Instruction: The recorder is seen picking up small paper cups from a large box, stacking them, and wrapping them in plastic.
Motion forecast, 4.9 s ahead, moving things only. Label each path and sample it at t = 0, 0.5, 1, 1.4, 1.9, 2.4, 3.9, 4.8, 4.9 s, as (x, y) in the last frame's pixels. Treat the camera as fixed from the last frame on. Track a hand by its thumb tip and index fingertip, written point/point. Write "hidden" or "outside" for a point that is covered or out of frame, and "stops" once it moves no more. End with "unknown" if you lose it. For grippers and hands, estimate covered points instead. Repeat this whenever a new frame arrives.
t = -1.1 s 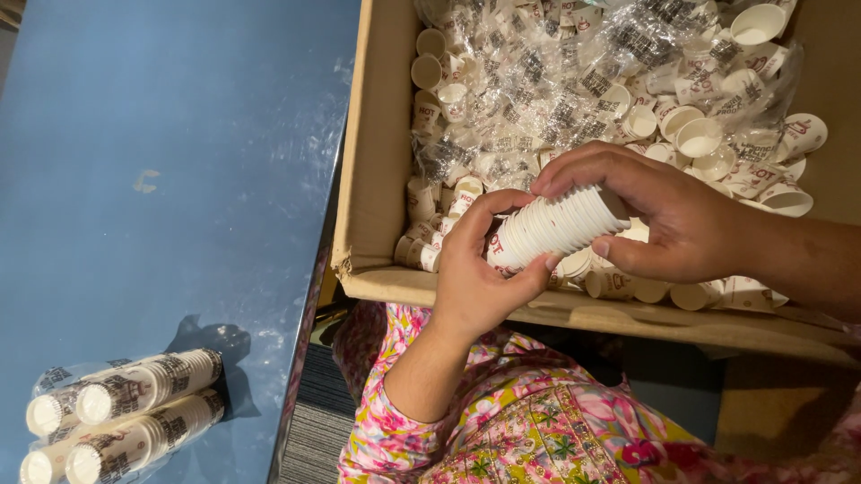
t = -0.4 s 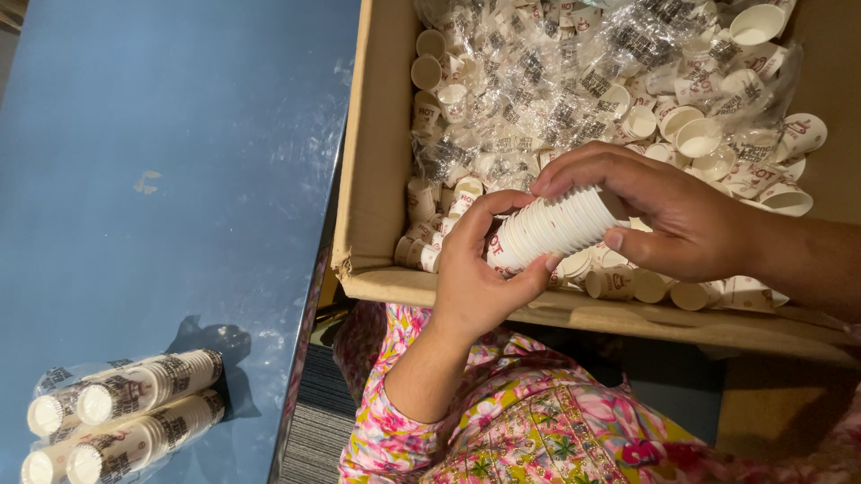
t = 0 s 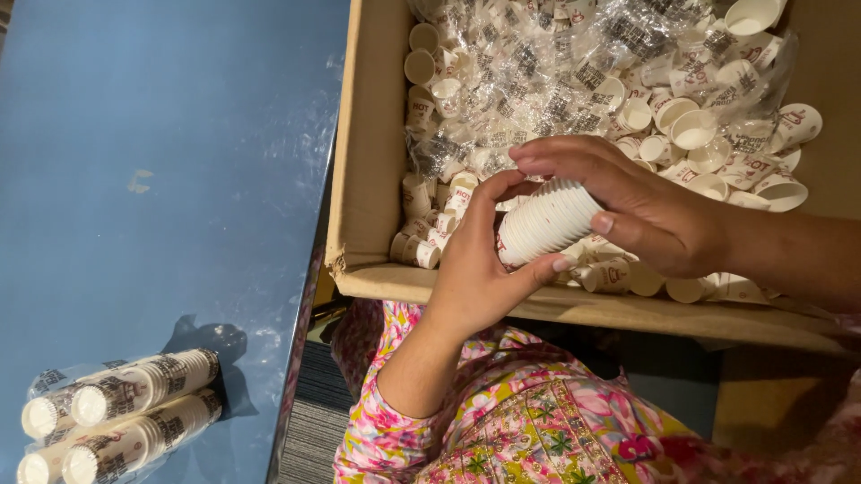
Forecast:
stack of white paper cups: (548, 223) (522, 190) (533, 194) (531, 191) (532, 189) (518, 188) (543, 212) (537, 218) (538, 218)
small printed paper cup: hidden hidden (639, 76) (567, 160) hidden hidden hidden hidden hidden
small printed paper cup: hidden hidden hidden hidden hidden hidden hidden (600, 182) (587, 197)
left hand: (566, 258)/(517, 173) (543, 231)/(503, 172) (550, 235)/(516, 179) (549, 234)/(515, 174) (544, 239)/(500, 171) (541, 231)/(485, 173) (549, 253)/(529, 183) (559, 252)/(536, 189) (558, 251)/(533, 188)
right hand: (593, 220)/(533, 167) (571, 235)/(562, 208) (647, 105)/(611, 55) (588, 200)/(574, 153) (573, 206)/(571, 194) (588, 146)/(550, 110) (681, 131)/(700, 112) (608, 164)/(576, 144) (597, 185)/(568, 159)

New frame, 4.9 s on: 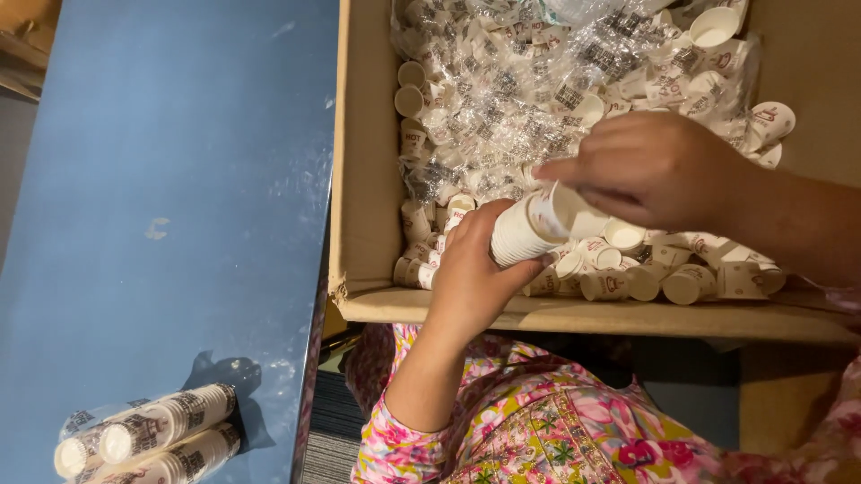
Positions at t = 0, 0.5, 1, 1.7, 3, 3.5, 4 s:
stack of white paper cups: (522, 234) (522, 239) (518, 222) (513, 216) (495, 210) (508, 202) (493, 206)
small printed paper cup: (562, 211) (549, 234) hidden hidden hidden hidden hidden
left hand: (543, 264)/(515, 206) (545, 268)/(515, 212) (543, 250)/(504, 203) (535, 244)/(480, 208) (540, 265)/(490, 177) (553, 265)/(448, 155) (538, 259)/(438, 159)
right hand: (572, 199)/(541, 177) (546, 227)/(515, 189) (588, 217)/(587, 211) (581, 124)/(566, 96) (533, 265)/(499, 157) (521, 254)/(515, 141) (671, 77)/(692, 65)

